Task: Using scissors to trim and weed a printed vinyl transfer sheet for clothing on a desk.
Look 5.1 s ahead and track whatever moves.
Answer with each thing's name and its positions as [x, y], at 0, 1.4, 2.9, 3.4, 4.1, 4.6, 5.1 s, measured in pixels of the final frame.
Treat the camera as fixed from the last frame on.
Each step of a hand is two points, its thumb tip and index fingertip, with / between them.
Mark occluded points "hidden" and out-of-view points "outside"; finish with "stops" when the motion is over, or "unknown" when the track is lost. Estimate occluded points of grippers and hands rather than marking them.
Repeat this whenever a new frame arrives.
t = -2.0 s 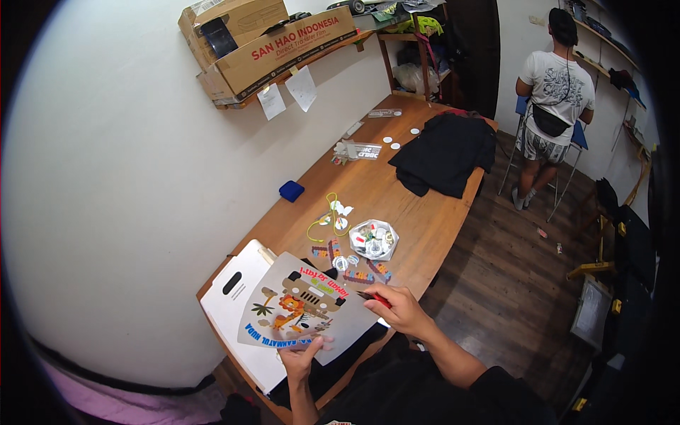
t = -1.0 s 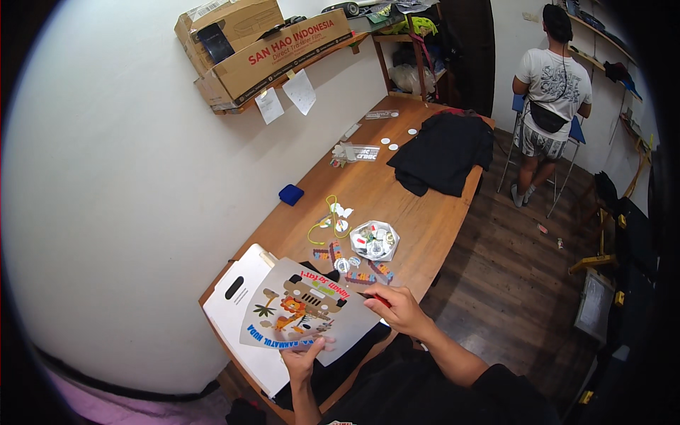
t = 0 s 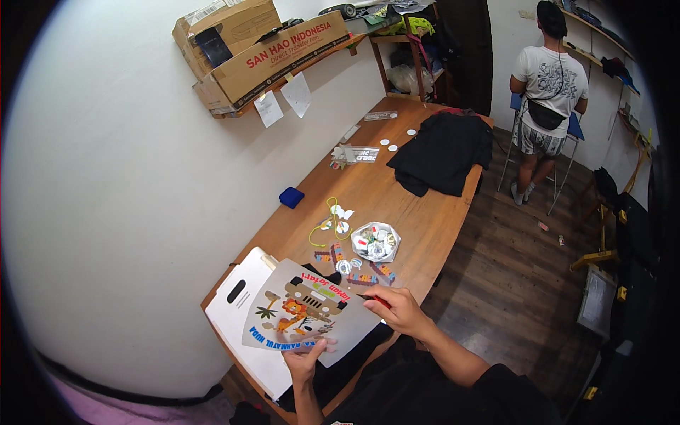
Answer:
red thread snips: [375, 300] [390, 294] [392, 302] [395, 303] [393, 298] [385, 296] [382, 296]
left hand: [320, 341]/[293, 318] [315, 333]/[269, 315] [320, 336]/[302, 320] [322, 337]/[309, 323] [324, 333]/[308, 318] [317, 332]/[302, 318] [315, 332]/[299, 318]
right hand: [360, 305]/[364, 296] [376, 300]/[379, 286] [378, 310]/[379, 299] [380, 311]/[381, 300] [380, 307]/[380, 295] [371, 304]/[373, 294] [368, 302]/[370, 295]

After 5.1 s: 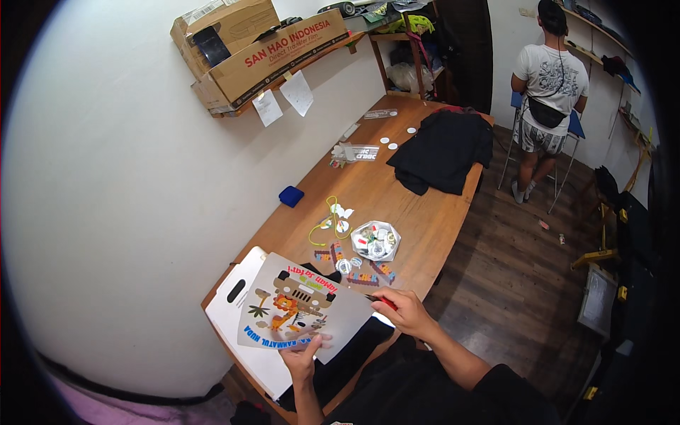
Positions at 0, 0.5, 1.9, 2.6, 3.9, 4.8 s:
safari-print transfer sheet: [299, 306] [298, 307] [303, 309] [339, 352] [324, 295] [297, 307]
red thread snips: [382, 300] [381, 302] [386, 302] [393, 305] [416, 301] [392, 311]
left hand: [314, 336]/[298, 321] [313, 337]/[289, 319] [319, 336]/[306, 322] [320, 372]/[314, 350] [263, 394]/[274, 327] [352, 327]/[314, 308]
right hand: [368, 306]/[370, 298] [367, 306]/[368, 299] [373, 307]/[374, 298] [364, 312]/[364, 297] [390, 302]/[392, 298] [384, 320]/[383, 305]

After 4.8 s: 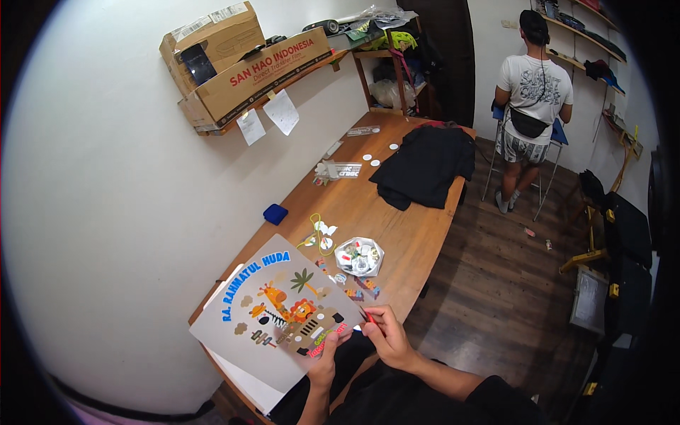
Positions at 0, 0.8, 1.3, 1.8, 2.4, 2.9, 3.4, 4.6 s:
safari-print transfer sheet: [276, 313] [275, 308] [278, 303] [281, 302] [284, 305] [283, 304] [279, 305] [239, 320]
red thread snips: [368, 318] [367, 315] [367, 311] [370, 310] [376, 314] [376, 313] [372, 314] [328, 318]
left hand: [329, 332]/[293, 315] [324, 324]/[319, 311] [326, 321]/[320, 307] [329, 321]/[325, 308] [333, 324]/[328, 310] [333, 323]/[313, 306] [329, 323]/[319, 309] [288, 333]/[279, 319]
right hand: [361, 326]/[360, 312] [360, 319]/[359, 306] [360, 317]/[358, 304] [363, 315]/[362, 304] [366, 318]/[364, 306] [365, 318]/[364, 304] [361, 318]/[361, 306] [321, 324]/[320, 313]

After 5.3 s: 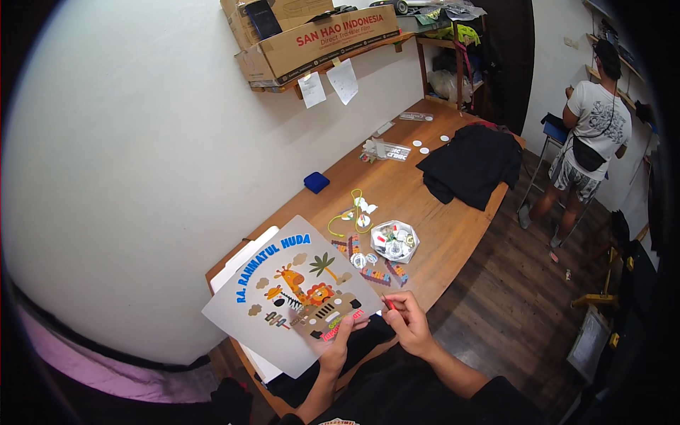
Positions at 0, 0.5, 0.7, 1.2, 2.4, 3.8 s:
safari-print transfer sheet: [289, 294] [283, 299] [280, 298] [277, 299] [274, 305] [276, 316]
red thread snips: [389, 305] [382, 311] [379, 315] [376, 315] [375, 317] [377, 322]
left hand: [344, 317]/[331, 298] [333, 324]/[301, 303] [331, 327]/[285, 303] [327, 325]/[322, 310] [328, 331]/[276, 311] [329, 346]/[280, 323]
right hand: [384, 311]/[382, 296] [375, 318]/[373, 304] [368, 320]/[370, 306] [364, 321]/[366, 307] [366, 324]/[367, 312] [370, 332]/[371, 321]

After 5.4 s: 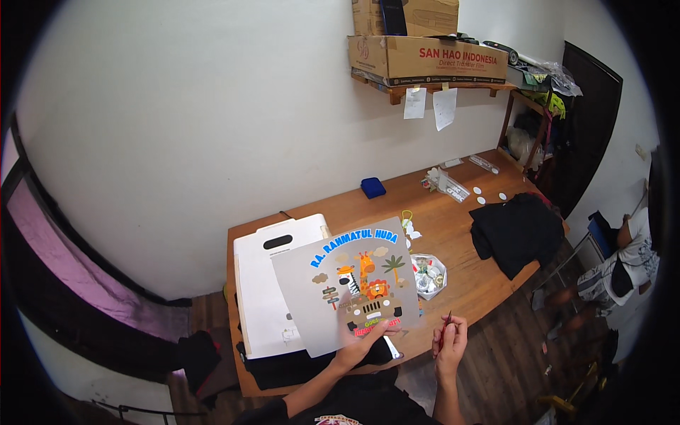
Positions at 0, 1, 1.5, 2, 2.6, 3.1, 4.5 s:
safari-print transfer sheet: [348, 284] [310, 265] [335, 245] [346, 248] [300, 270] [286, 270] [295, 265]
red thread snips: [443, 333] [421, 314] [449, 298] [473, 312] [407, 328] [367, 326] [352, 293]
left hand: [378, 325]/[350, 293] [342, 302]/[308, 272] [368, 274]/[336, 250] [387, 279]/[347, 251] [332, 304]/[296, 273] [309, 300]/[281, 271] [320, 299]/[299, 270]
right hand: [447, 321]/[441, 317] [422, 314]/[416, 308] [446, 300]/[443, 295] [468, 315]/[467, 308] [402, 334]/[402, 323] [361, 330]/[362, 321] [347, 295]/[349, 288]

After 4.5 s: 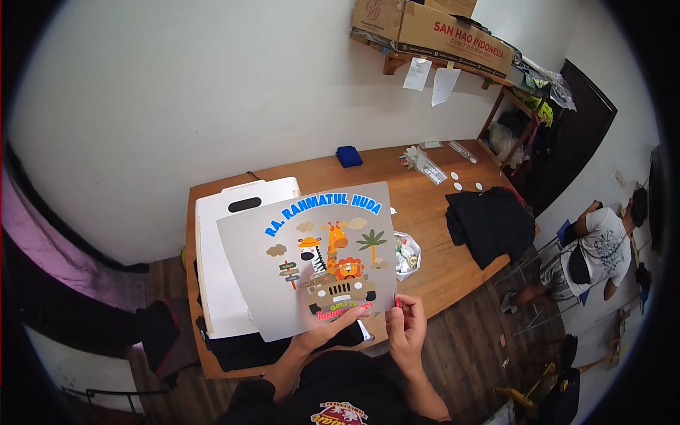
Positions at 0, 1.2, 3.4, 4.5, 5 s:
safari-print transfer sheet: [313, 260] [298, 233] [360, 264] [357, 268] [350, 265]
red thread snips: [397, 303] [377, 282] [434, 302] [435, 312] [427, 309]
left hand: [354, 313]/[319, 267] [332, 285]/[294, 236] [392, 314]/[354, 269] [393, 317]/[358, 272] [388, 315]/[352, 269]
right hand: [391, 305]/[392, 295] [370, 283]/[370, 278] [428, 304]/[427, 298] [429, 312]/[429, 305] [421, 310]/[420, 304]

